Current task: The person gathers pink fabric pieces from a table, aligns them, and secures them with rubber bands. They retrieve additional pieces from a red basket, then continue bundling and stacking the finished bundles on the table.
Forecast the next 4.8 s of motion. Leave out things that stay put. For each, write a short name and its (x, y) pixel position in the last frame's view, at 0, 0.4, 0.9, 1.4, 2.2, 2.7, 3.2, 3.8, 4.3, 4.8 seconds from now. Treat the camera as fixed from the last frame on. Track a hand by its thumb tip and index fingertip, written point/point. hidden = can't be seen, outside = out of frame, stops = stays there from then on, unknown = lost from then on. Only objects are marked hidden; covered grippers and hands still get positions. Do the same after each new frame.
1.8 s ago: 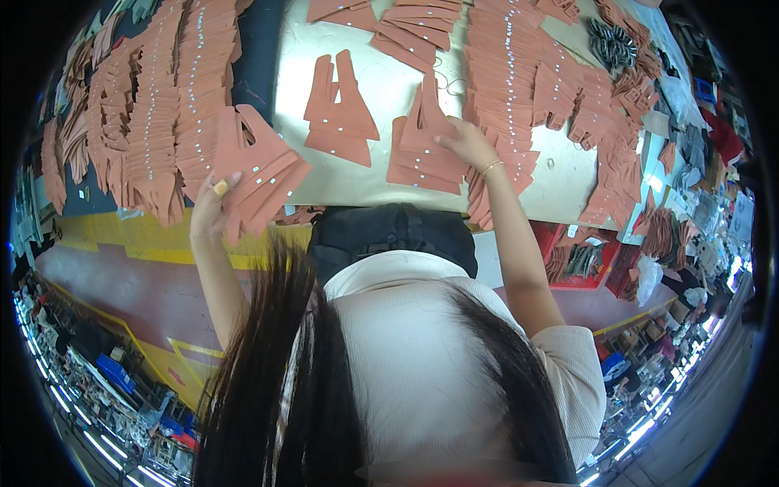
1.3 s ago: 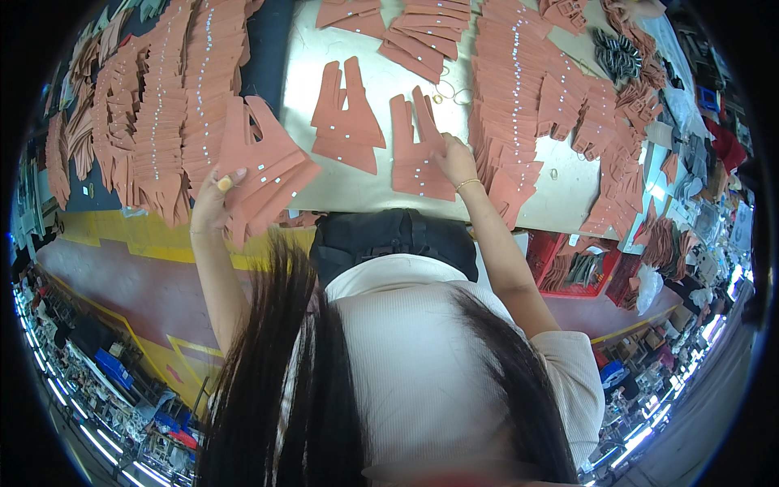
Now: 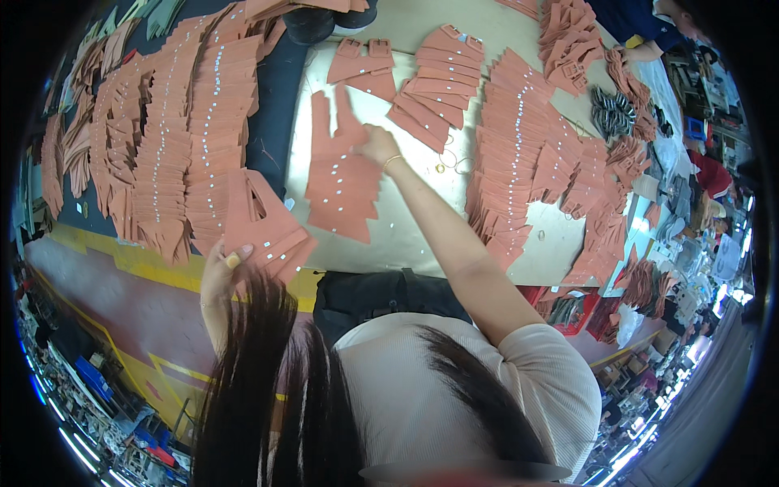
fanned stack of pink forked fabric pieces: (262, 229) (345, 203) (404, 209) (402, 206) (408, 204) (411, 201) (412, 199) (413, 199) (408, 203) (405, 208)
left hand: (247, 247)/(251, 228) (325, 215)/(329, 190) (365, 198)/(355, 183) (356, 179)/(331, 149) (321, 268)/(319, 268) (252, 253)/(241, 246) (217, 259)/(215, 253) (211, 249)/(210, 242) (226, 241)/(220, 233) (305, 198)/(315, 191)
right hand: (350, 152)/(361, 134) (378, 154)/(385, 142) (451, 215)/(450, 208) (417, 214)/(440, 190) (424, 206)/(431, 202) (427, 203)/(436, 201) (429, 203)/(437, 200) (429, 205)/(437, 201) (433, 197)/(430, 202) (447, 192)/(425, 201)

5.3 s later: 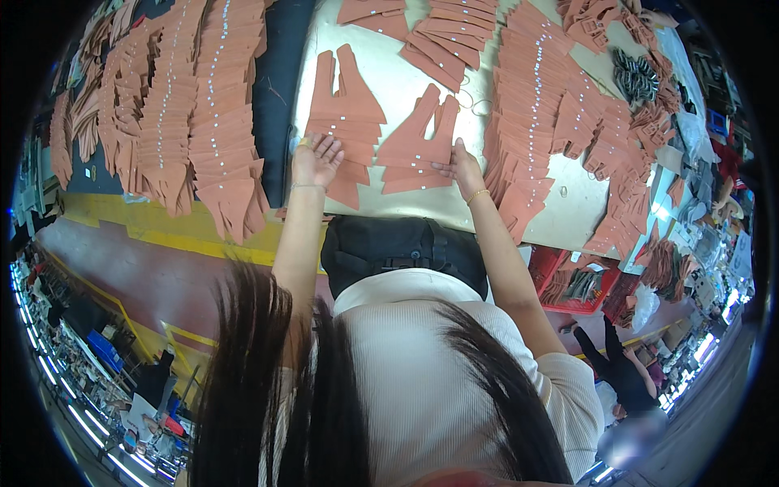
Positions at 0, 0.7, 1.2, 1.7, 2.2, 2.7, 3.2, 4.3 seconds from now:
small stack of pink forked fabric pieces: (343, 101) (343, 101) (315, 47) (294, 57) stops
pink forked fabric piece: hidden hidden (416, 136) (345, 120) (346, 120) (342, 120) (367, 113) (346, 123)
left hand: (310, 132)/(322, 134) (314, 111)/(320, 118) (291, 48)/(289, 49) (271, 76)/(267, 73) (307, 138)/(307, 124) (327, 155)/(339, 164) (343, 129)/(351, 116) (312, 125)/(332, 124)
right hand: (459, 138)/(439, 148) (449, 143)/(439, 149) (435, 144)/(434, 146) (370, 121)/(369, 121) (370, 127)/(381, 126) (364, 123)/(375, 121) (418, 112)/(406, 120) (374, 12)/(379, 12)

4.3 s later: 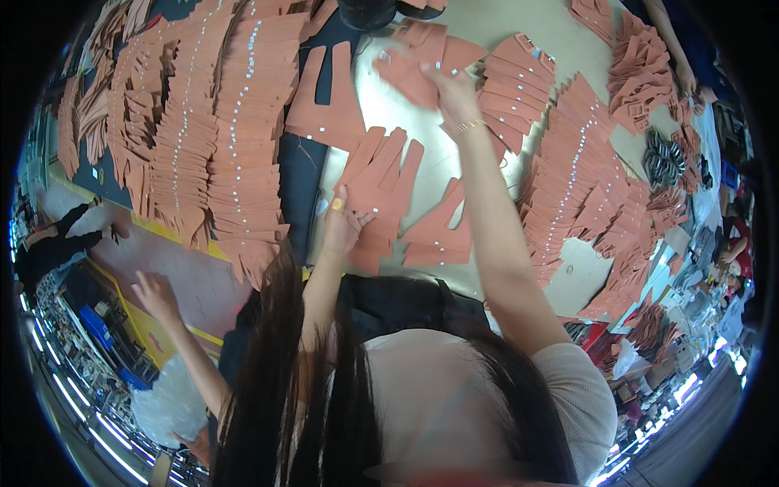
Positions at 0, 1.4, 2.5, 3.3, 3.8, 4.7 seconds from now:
pink forked fabric piece: (375, 186) (369, 196) (360, 190) (361, 189) (365, 189) (368, 192)
pink fabric pieces with buckles: (424, 61) (406, 154) stops
left hand: (340, 186)/(360, 181) (314, 186)/(360, 178) (318, 184)/(360, 179) (318, 184)/(360, 179) (324, 184)/(360, 179) (372, 167)/(352, 166)
right hand: (423, 71)/(426, 66) (425, 137)/(426, 136) (386, 212)/(386, 199) (394, 203)/(397, 201) (424, 155)/(422, 148) (416, 147)/(415, 142)

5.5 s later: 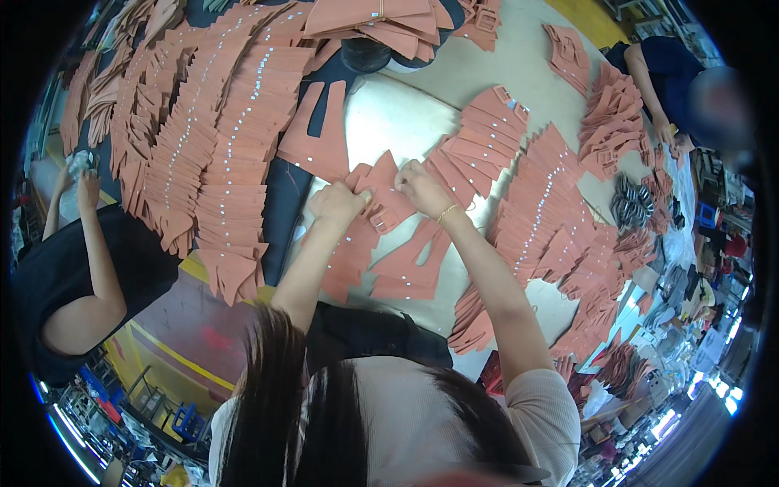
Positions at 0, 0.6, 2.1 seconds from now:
pink forked fabric piece: (355, 226) (355, 226) (339, 218)
left hand: (374, 191)/(345, 197) (375, 192)/(346, 196) (332, 223)/(323, 220)
right hand: (401, 185)/(402, 185) (403, 178)/(404, 174) (354, 236)/(353, 230)

